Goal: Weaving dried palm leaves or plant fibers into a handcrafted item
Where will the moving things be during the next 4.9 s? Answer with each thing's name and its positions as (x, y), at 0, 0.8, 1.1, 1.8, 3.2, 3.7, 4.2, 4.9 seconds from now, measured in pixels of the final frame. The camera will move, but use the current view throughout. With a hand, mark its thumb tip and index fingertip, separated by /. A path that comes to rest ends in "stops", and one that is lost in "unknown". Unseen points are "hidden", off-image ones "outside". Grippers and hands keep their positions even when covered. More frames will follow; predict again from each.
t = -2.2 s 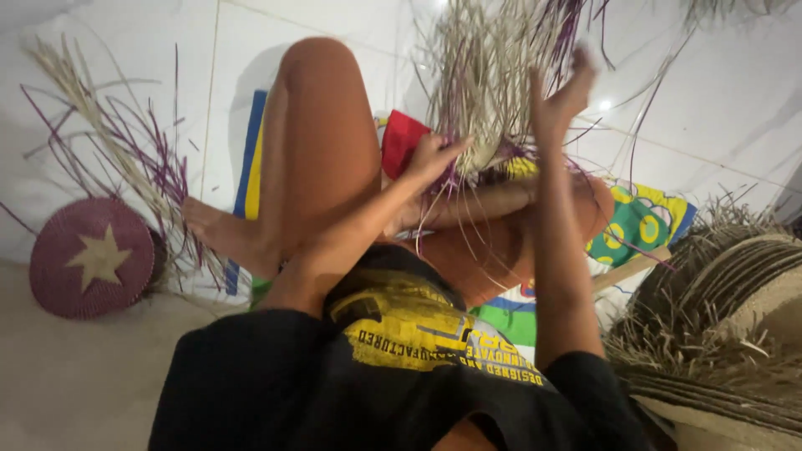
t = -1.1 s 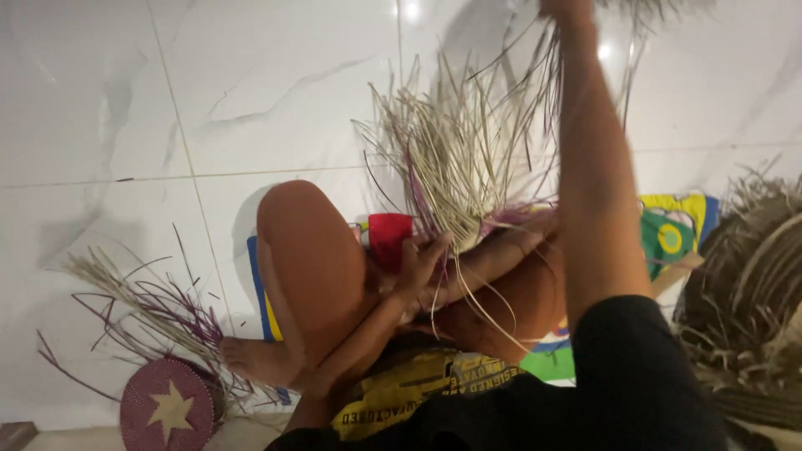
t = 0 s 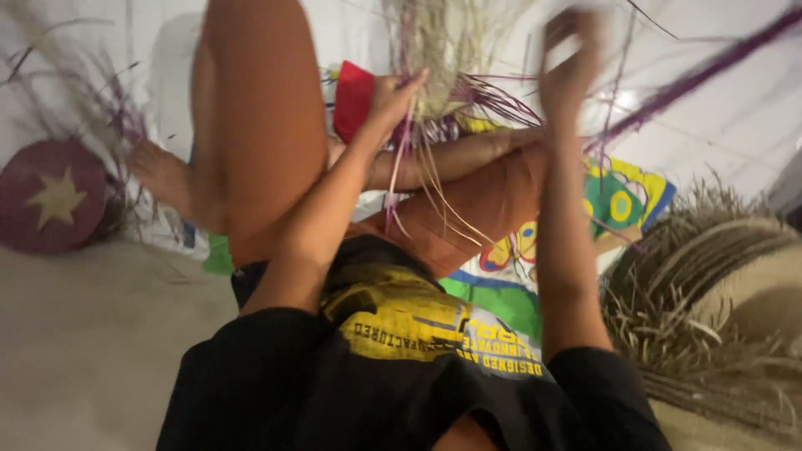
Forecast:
partly woven cream and purple straw piece: (435, 85) (436, 79) (437, 78) (437, 81) (469, 72) (491, 81) stops
left hand: (424, 77)/(419, 97) (443, 105)/(437, 100) (434, 103)/(433, 95) (444, 94)/(426, 108) (458, 52)/(436, 55) outside outside (508, 180)/(516, 169)
right hand: (550, 35)/(568, 12) (447, 88)/(446, 85) (438, 94)/(444, 88) (444, 64)/(446, 51) (668, 188)/(672, 186) (669, 169)/(672, 167) (641, 155)/(642, 168) (626, 109)/(628, 103)

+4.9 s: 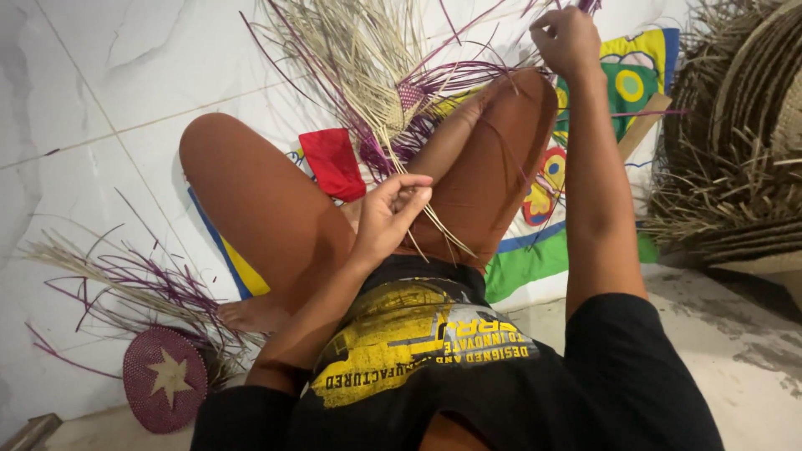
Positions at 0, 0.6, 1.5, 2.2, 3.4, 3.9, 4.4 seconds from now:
single purple fiber strand: hidden (559, 11) (382, 216) (393, 188) (383, 177) (431, 164) (409, 163)
left hand: (427, 198)/(429, 184) (412, 197)/(413, 184) (429, 117)/(444, 124) (388, 194)/(391, 197) (385, 179)/(380, 176) (375, 223)/(384, 228) (412, 188)/(417, 183)
right hand: (538, 33)/(538, 25) (554, 44)/(555, 45) (372, 293)/(369, 285) (399, 168)/(408, 161) (382, 171)/(395, 170) (595, 15)/outside (425, 123)/(416, 115)

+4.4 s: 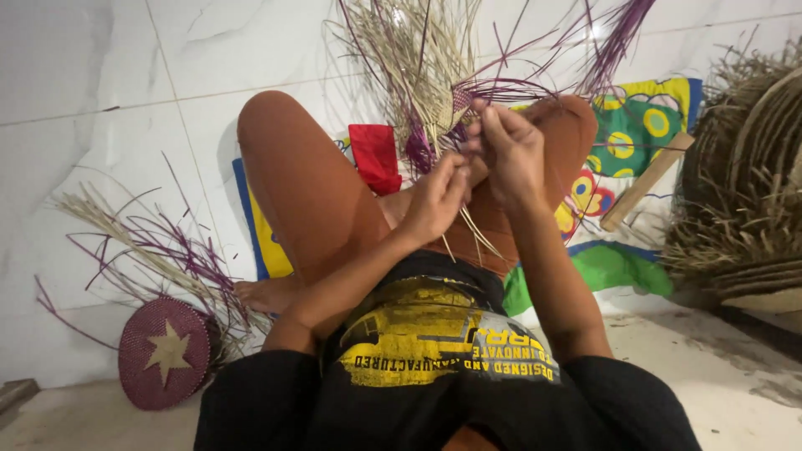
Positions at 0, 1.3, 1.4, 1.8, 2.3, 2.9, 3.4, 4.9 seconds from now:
single purple fiber strand: (466, 148) (435, 173) (423, 174) (426, 177) (421, 193) (436, 169) (425, 162) (430, 133)
left hand: (465, 172)/(471, 168) (413, 177)/(423, 191) (423, 175)/(430, 191) (416, 173)/(422, 186) (398, 203)/(404, 219) (435, 188)/(438, 177) (376, 198)/(386, 202) (340, 136)/(344, 83)
right hand: (491, 111)/(481, 103) (513, 119)/(526, 123) (439, 178)/(425, 163) (439, 176)/(435, 162) (544, 102)/(553, 93) (440, 179)/(437, 170) (544, 109)/(546, 89) (448, 138)/(448, 134)

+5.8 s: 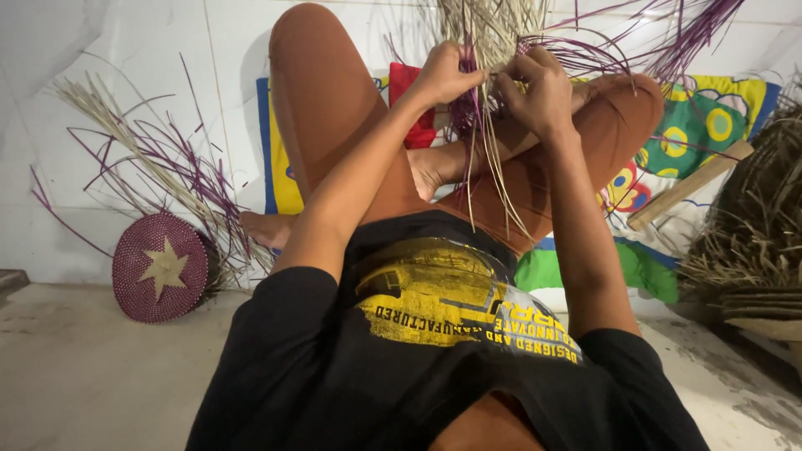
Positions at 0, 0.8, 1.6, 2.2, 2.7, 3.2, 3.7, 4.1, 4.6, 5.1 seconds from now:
left hand: (484, 72)/(473, 79) (484, 75)/(468, 83) (478, 72)/(463, 78) (480, 73)/(464, 81) (496, 75)/(474, 73) (482, 71)/(459, 86) (478, 69)/(467, 77) (469, 71)/(459, 70) (471, 67)/(461, 57) (467, 54)/(457, 65)
right hand: (503, 78)/(510, 78) (508, 59)/(513, 61) (494, 72)/(530, 36) (492, 90)/(487, 93) (516, 47)/(511, 44) (516, 68)/(524, 62) (474, 111)/(474, 101) (462, 99)/(452, 79) (495, 94)/(485, 77) (468, 92)/(469, 85)

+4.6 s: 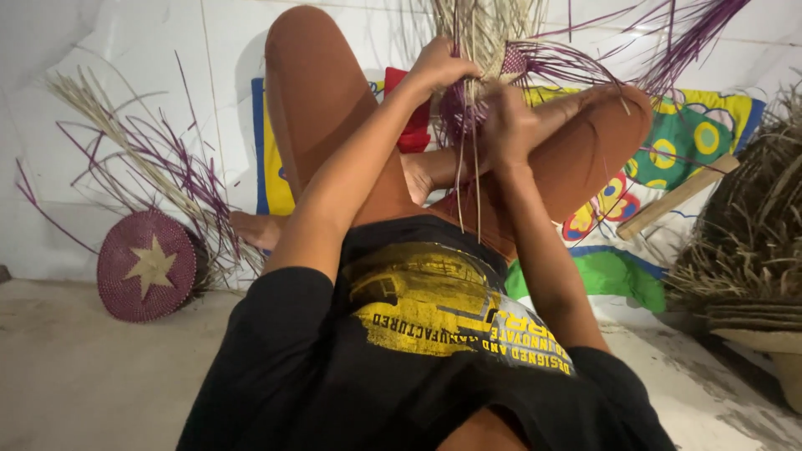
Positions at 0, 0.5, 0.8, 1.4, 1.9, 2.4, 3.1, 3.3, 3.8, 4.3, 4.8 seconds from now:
partly woven cream and purple straw piece: (489, 63) (483, 57) (485, 57) (491, 55) (486, 55) (487, 59) (487, 59) (481, 61) (472, 71) stops
left hand: (472, 75)/(462, 65) (468, 62)/(458, 72) (474, 66)/(461, 63) (481, 49)/(440, 14) (468, 53)/(467, 55) (469, 50)/(468, 53) (465, 55)/(465, 59) (457, 73)/(458, 76) (438, 93)/(444, 91) (451, 90)/(442, 95) (451, 84)/(449, 87)
right hand: (496, 104)/(487, 87) (469, 100)/(470, 94) (494, 89)/(500, 75) (492, 76)/(493, 87) (488, 79)/(490, 88) (486, 80)/(491, 90) (487, 79)/(494, 90) (489, 79)/(497, 82) (471, 81)/(477, 66) (479, 83)/(487, 78) (478, 84)/(484, 79)

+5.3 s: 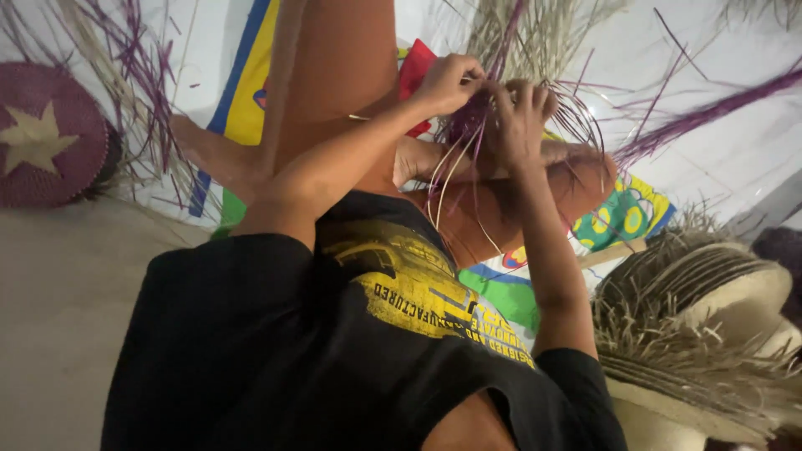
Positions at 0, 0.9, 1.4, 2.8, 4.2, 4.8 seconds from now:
partly woven cream and purple straw piece: (504, 83) (503, 75) (504, 66) (505, 65) (509, 78) (508, 74)
right hand: (490, 109)/(487, 82) (485, 97)/(483, 92) (500, 83)/(495, 79) (494, 77)/(506, 78) (503, 94)/(503, 90) (504, 83)/(508, 83)

